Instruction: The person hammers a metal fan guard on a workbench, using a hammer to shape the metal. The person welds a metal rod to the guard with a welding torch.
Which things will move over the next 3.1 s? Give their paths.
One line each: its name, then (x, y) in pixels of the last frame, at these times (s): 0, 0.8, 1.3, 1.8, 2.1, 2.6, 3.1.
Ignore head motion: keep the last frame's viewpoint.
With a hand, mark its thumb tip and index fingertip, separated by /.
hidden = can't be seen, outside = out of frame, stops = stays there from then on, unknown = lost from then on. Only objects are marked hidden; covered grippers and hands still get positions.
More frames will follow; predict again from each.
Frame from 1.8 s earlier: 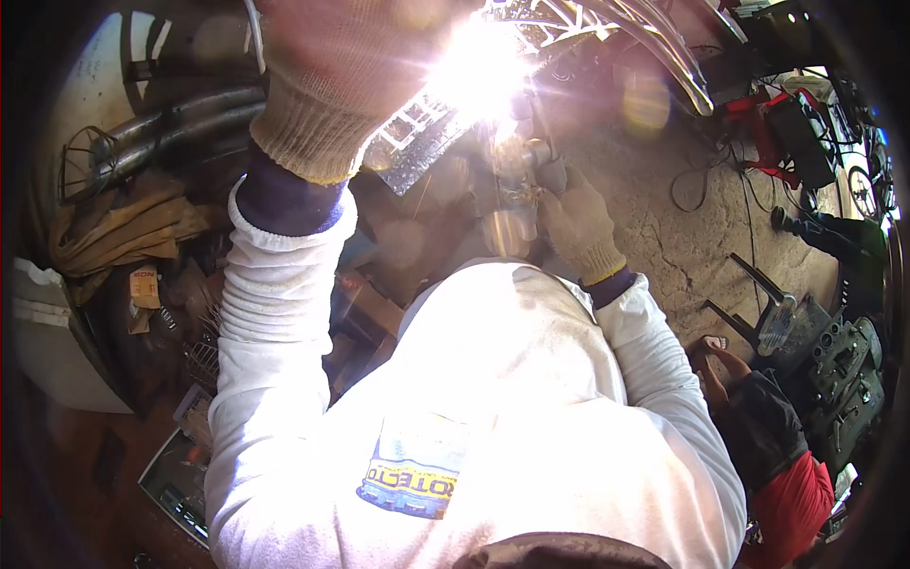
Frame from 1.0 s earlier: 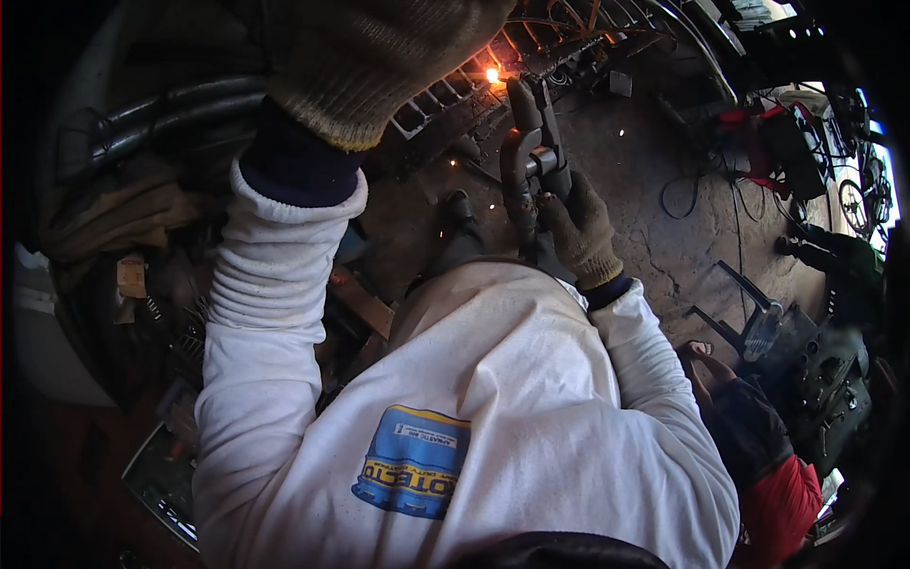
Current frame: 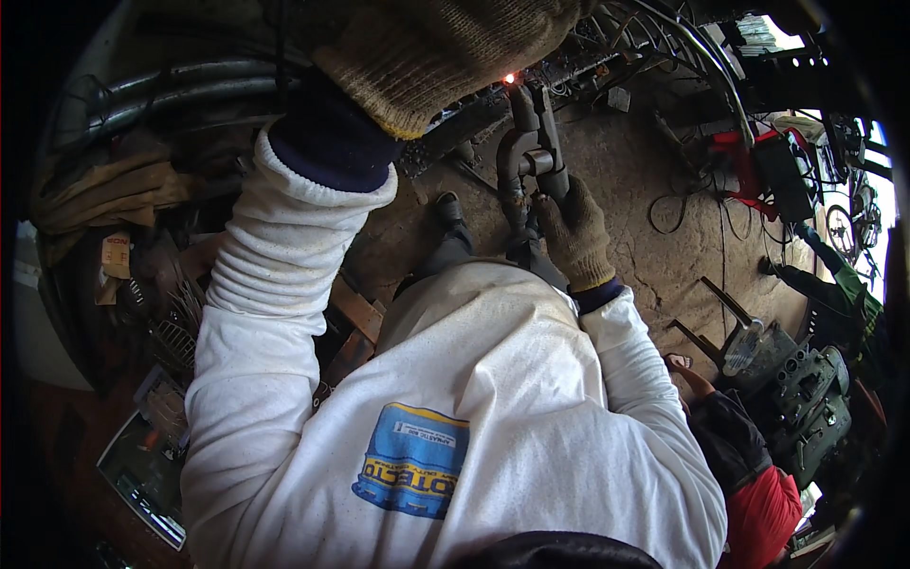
welding electrode holder: (532, 154) (533, 202) (524, 198) (513, 194) (509, 193) (498, 239) hidden
left hand: outside (539, 66)/(584, 8) (531, 25)/(626, 2) (516, 25)/(631, 18) (515, 39)/(631, 22) (531, 94)/(578, 9) (524, 61)/(590, 6)
right hand: (538, 200)/(549, 178) (537, 244)/(536, 216) (532, 246)/(536, 216) (526, 244)/(532, 222) (522, 243)/(533, 223) (520, 246)/(523, 221) (523, 243)/(524, 217)

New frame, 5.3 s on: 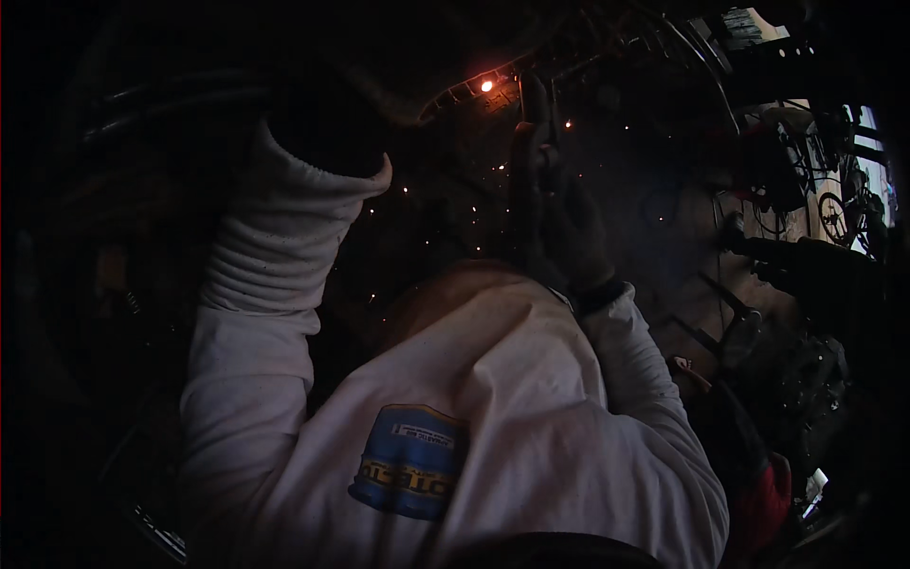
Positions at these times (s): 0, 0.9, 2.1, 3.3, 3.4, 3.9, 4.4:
welding electrode holder: (537, 154) (533, 162) (617, 189) (679, 156) (684, 156) (718, 150) (689, 189)
left hand: (551, 4)/outside outside outside (659, 243)/(631, 208) (660, 230)/(625, 198) (593, 208)/(581, 182) (723, 131)/(707, 122)
right hand: (548, 193)/(540, 166) (542, 202)/(536, 183) (659, 215)/(583, 179) (662, 219)/(656, 147) (658, 214)/(655, 158) (689, 188)/(699, 148) (660, 210)/(674, 187)

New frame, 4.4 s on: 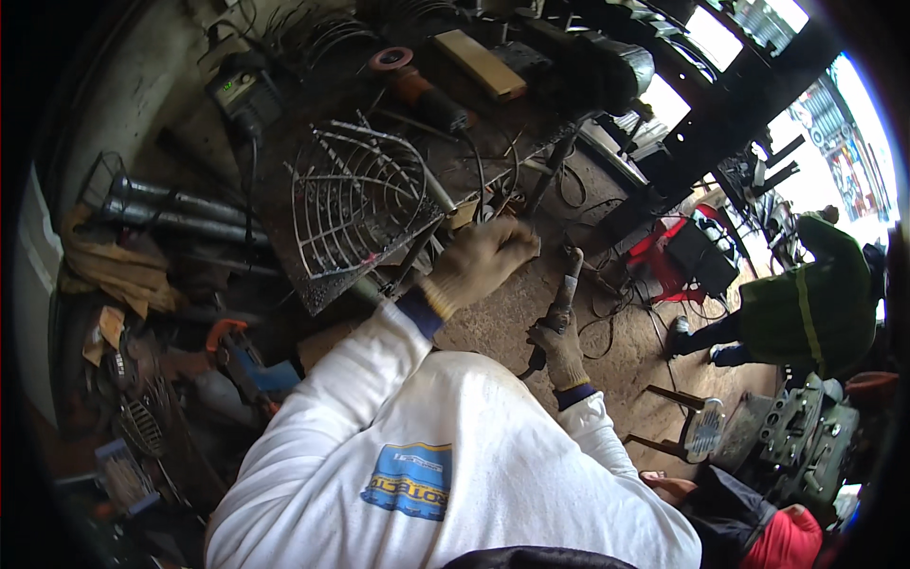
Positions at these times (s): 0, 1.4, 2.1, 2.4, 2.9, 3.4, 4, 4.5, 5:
welding electrode holder: (560, 304) (642, 287) (634, 286) (630, 280) (641, 259) (632, 260) (620, 254) (623, 247) (611, 253)
thin welding rod: hidden hidden hidden (543, 159) (564, 203) (563, 198) (553, 192) (555, 186) (527, 198)
left hand: (533, 242)/(526, 240) (493, 124)/(496, 132) (512, 117)/(523, 127) (555, 203)/(558, 211) (488, 211)/(512, 190) (474, 194)/(515, 167) (463, 200)/(503, 172) (468, 195)/(503, 163) (562, 204)/(569, 178)
right hand: (532, 330)/(548, 307) (625, 304)/(630, 293) (619, 302)/(626, 287) (614, 308)/(623, 283) (634, 304)/(622, 274) (625, 311)/(616, 277) (613, 304)/(606, 266) (618, 300)/(606, 262) (606, 311)/(598, 257)

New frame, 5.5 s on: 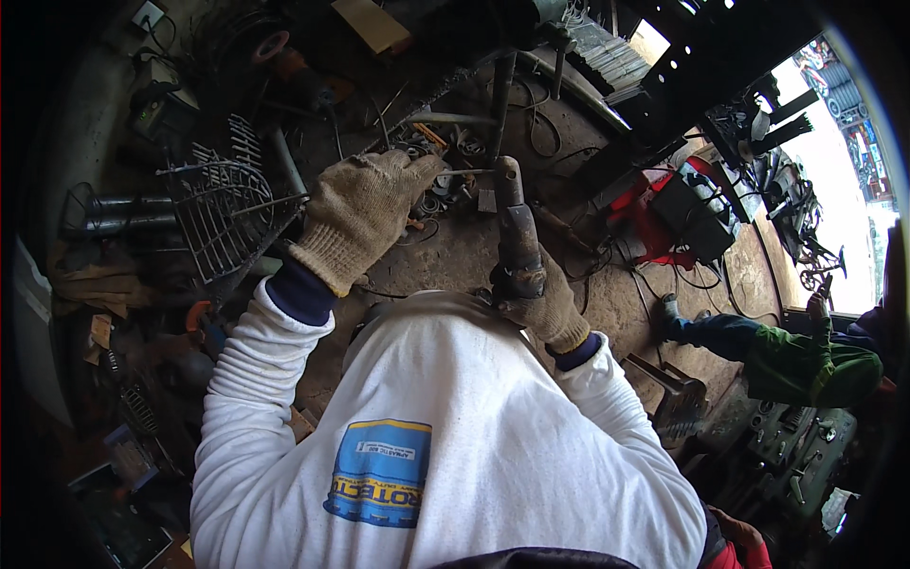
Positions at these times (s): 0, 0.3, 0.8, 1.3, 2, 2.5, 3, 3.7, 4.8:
welding electrode holder: (516, 233) (516, 231) (511, 223) (512, 222) (511, 221) (512, 216) (567, 228) (521, 335) (529, 325)
thin welding rod: (358, 185) (359, 187) (345, 175) (354, 183) (333, 152) (328, 150) (491, 70) (428, 212) (465, 215)
left hand: (416, 196)/(435, 158) (419, 201)/(434, 159) (409, 180)/(429, 151) (411, 185)/(440, 149) (412, 162)/(439, 141) (421, 160)/(435, 140) (269, 211)/(246, 178) (346, 208)/(345, 192) (380, 235)/(387, 235)
right hand: (494, 306)/(505, 239) (493, 306)/(507, 236) (494, 300)/(503, 233) (494, 294)/(503, 226) (497, 297)/(504, 229) (502, 289)/(506, 225) (555, 262)/(552, 226) (468, 387)/(517, 320) (465, 369)/(515, 312)

